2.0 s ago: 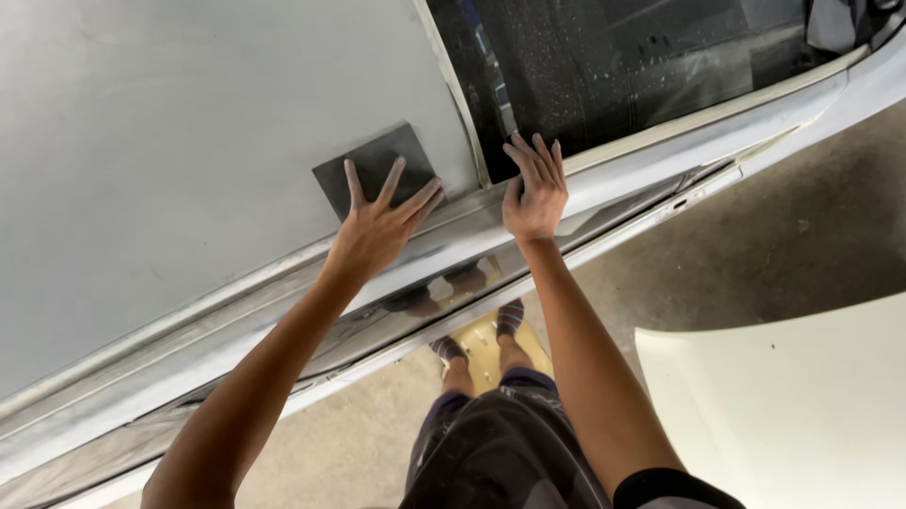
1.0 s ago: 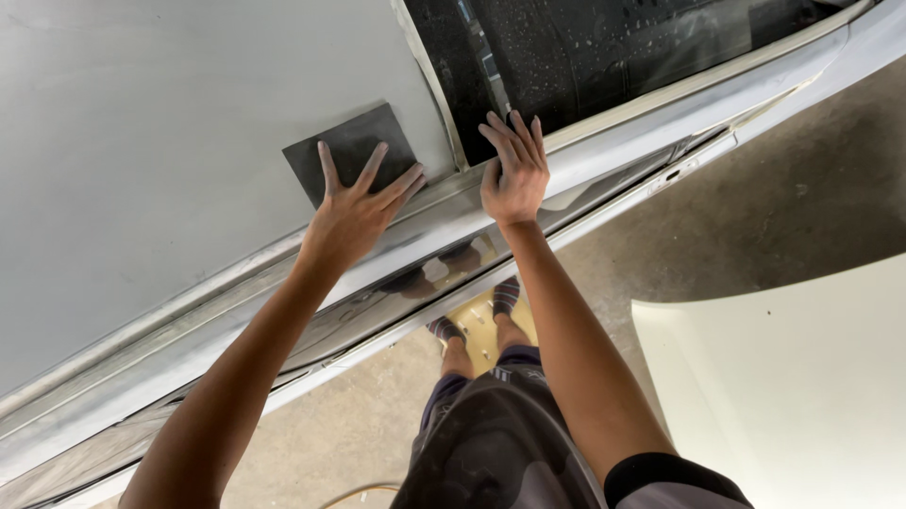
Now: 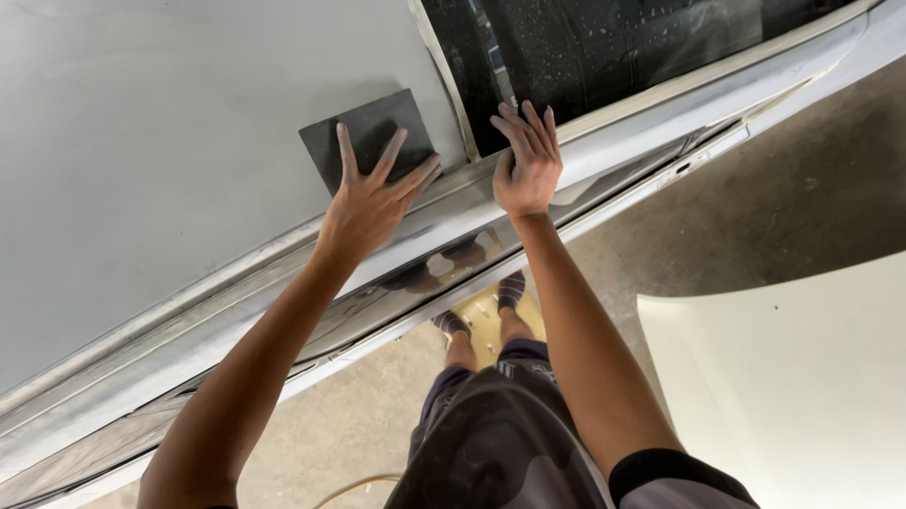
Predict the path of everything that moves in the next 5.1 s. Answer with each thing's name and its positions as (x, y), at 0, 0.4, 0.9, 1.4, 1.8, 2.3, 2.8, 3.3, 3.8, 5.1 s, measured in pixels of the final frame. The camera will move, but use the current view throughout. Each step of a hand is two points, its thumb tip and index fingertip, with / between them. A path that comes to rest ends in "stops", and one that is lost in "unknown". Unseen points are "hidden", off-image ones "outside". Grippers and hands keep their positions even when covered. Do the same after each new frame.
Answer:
dark gray sandpaper sheet: (368, 144) (370, 122) (372, 100) (374, 85) (293, 85) (319, 64) (380, 33) (359, 36) (366, 29) (328, 26)
left hand: (424, 193)/(451, 160) (409, 171)/(442, 150) (399, 154)/(439, 132) (397, 147)/(437, 120) (273, 135)/(339, 86) (333, 106)/(322, 73) (401, 107)/(446, 71) (409, 96)/(444, 57) (410, 89)/(438, 57) (392, 88)/(428, 54)
right hand: (521, 149)/(498, 119) (515, 130)/(491, 100) (513, 115)/(490, 84) (509, 101)/(487, 69) (518, 97)/(496, 67) (517, 83)/(497, 54) (521, 59)/(502, 26) (524, 48)/(503, 15) (522, 46)/(496, 15) (529, 43)/(498, 4)

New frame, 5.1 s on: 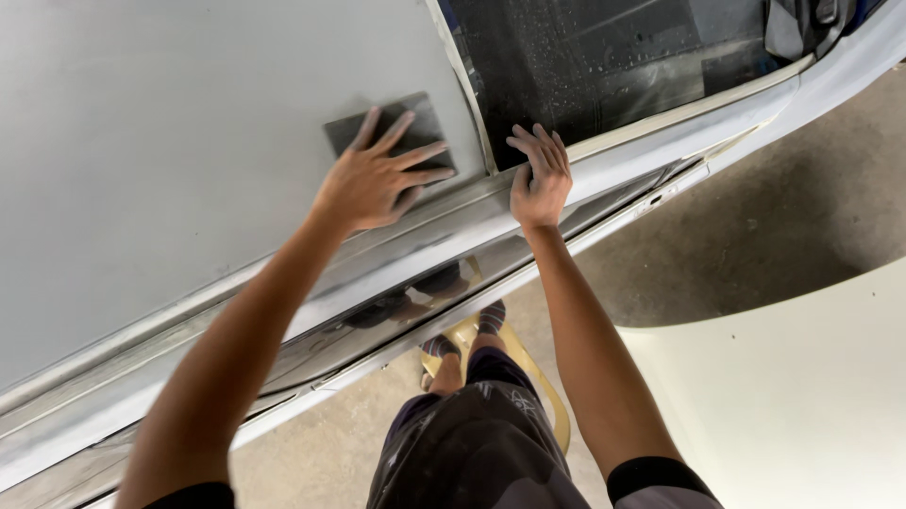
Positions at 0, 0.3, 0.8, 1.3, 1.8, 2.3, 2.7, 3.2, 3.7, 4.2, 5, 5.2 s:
dark gray sandpaper sheet: (389, 147) (390, 155) (409, 152) (386, 159) (442, 113) (432, 101) (434, 100) (465, 85) (440, 92) (467, 75) (439, 74) (467, 55)
left hand: (434, 192)/(461, 169) (439, 195)/(466, 173) (434, 203)/(463, 186) (424, 193)/(457, 180) (453, 165)/(489, 153) (470, 146)/(502, 130) (474, 144)/(508, 128) (480, 142)/(516, 123) (474, 146)/(512, 122) (486, 133)/(521, 115) (470, 130)/(505, 110) (484, 120)/(522, 100)
right hand: (533, 164)/(513, 138) (531, 169)/(512, 142) (534, 174)/(513, 148) (535, 170)/(516, 145) (556, 140)/(538, 116) (570, 122)/(552, 95) (574, 119)/(557, 89) (579, 115)/(561, 85) (577, 111)/(559, 84) (578, 109)/(562, 80) (575, 98)/(559, 70) (575, 95)/(559, 69)

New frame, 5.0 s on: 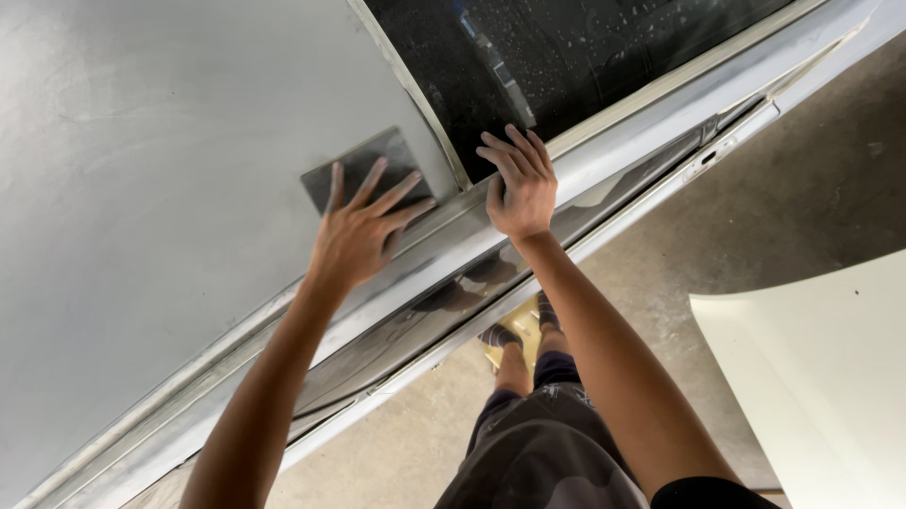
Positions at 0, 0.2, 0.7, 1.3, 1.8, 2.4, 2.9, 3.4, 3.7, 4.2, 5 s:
dark gray sandpaper sheet: (367, 184) (387, 163) (371, 177) (370, 167) (361, 176) (337, 181) (362, 167) (392, 153) (391, 157) (359, 179) (351, 186)
left hand: (409, 224)/(438, 199) (418, 214)/(449, 191) (407, 216)/(440, 191) (404, 217)/(437, 191) (400, 215)/(434, 189) (386, 221)/(414, 191) (398, 211)/(436, 184) (412, 213)/(448, 189) (416, 214)/(452, 186) (408, 221)/(438, 192) (412, 218)/(437, 190)

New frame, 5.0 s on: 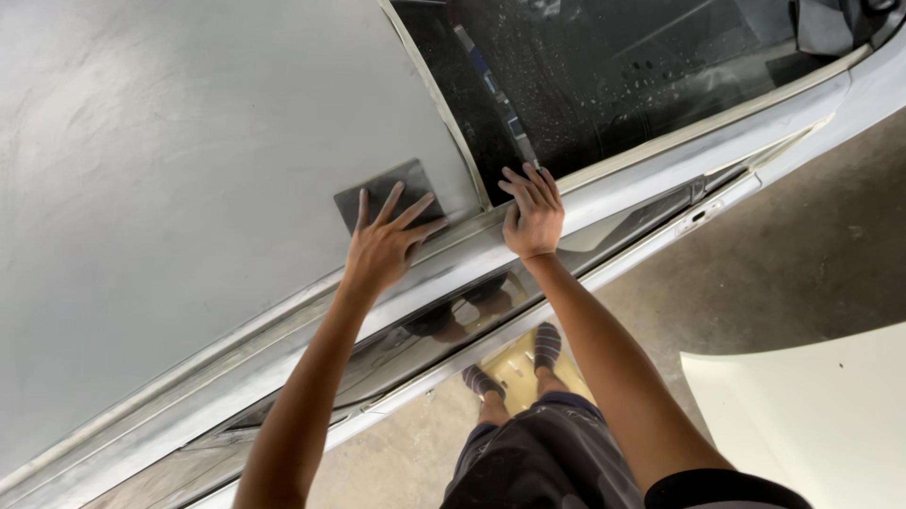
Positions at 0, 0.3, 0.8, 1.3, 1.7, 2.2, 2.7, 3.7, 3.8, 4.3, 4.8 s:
dark gray sandpaper sheet: (389, 206) (392, 201) (421, 188) (421, 200) (418, 202) (417, 201) (438, 182) (437, 174) (431, 179) (396, 205) (343, 239)
left hand: (434, 237)/(457, 217) (435, 232)/(459, 211) (452, 231)/(475, 212) (437, 237)/(471, 224) (444, 249)/(472, 225) (449, 239)/(475, 222) (457, 227)/(486, 209) (457, 220)/(490, 197) (448, 226)/(481, 204) (425, 238)/(460, 214) (384, 250)/(412, 223)
right hand: (523, 201)/(505, 186) (523, 200)/(503, 185) (522, 201)/(502, 184) (526, 208)/(506, 191) (531, 206)/(512, 192) (535, 203)/(518, 188) (540, 194)/(522, 181) (541, 189)/(523, 176) (543, 189)/(524, 176) (542, 194)/(522, 182) (540, 195)/(519, 184)

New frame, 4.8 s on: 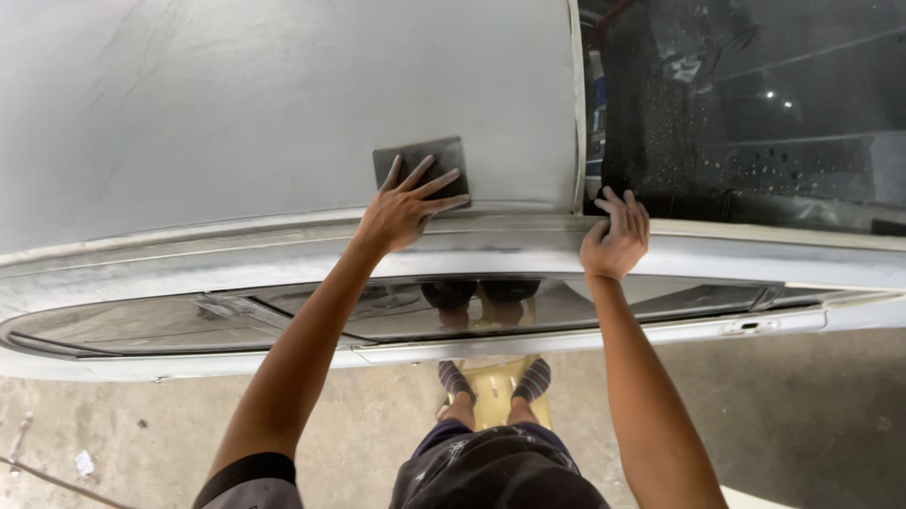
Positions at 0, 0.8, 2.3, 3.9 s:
dark gray sandpaper sheet: (422, 177) (469, 180) (441, 172) (333, 190)
left hand: (451, 204)/(488, 192) (481, 212)/(503, 193) (262, 195)/(255, 175) (284, 213)/(281, 188)
right hand: (614, 223)/(599, 205) (515, 204)/(513, 177) (436, 204)/(407, 188) (339, 223)/(315, 214)

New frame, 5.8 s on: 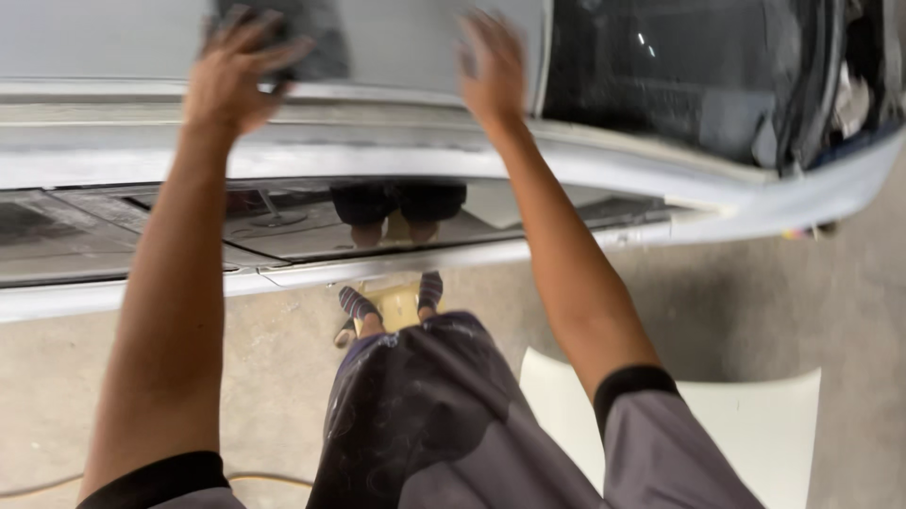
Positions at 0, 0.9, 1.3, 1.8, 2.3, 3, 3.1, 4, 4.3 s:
dark gray sandpaper sheet: (279, 38) (445, 36) (476, 42) (462, 43) (494, 29) (494, 14) (507, 15) outside outside
left hand: (306, 80)/(314, 36) (461, 90)/(484, 79) (492, 96)/(511, 84) (501, 91)/(525, 83) (505, 84)/(526, 77) (508, 69)/(536, 61) (508, 73)/(536, 65) (445, 46)/(477, 29) (422, 57)/(459, 37)
right hand: (441, 21)/outside (545, 50)/(554, 22) (555, 57)/(564, 31) (591, 57)/(590, 38) (589, 48)/(587, 31) (598, 46)/(597, 23) (597, 46)/(595, 25) stops

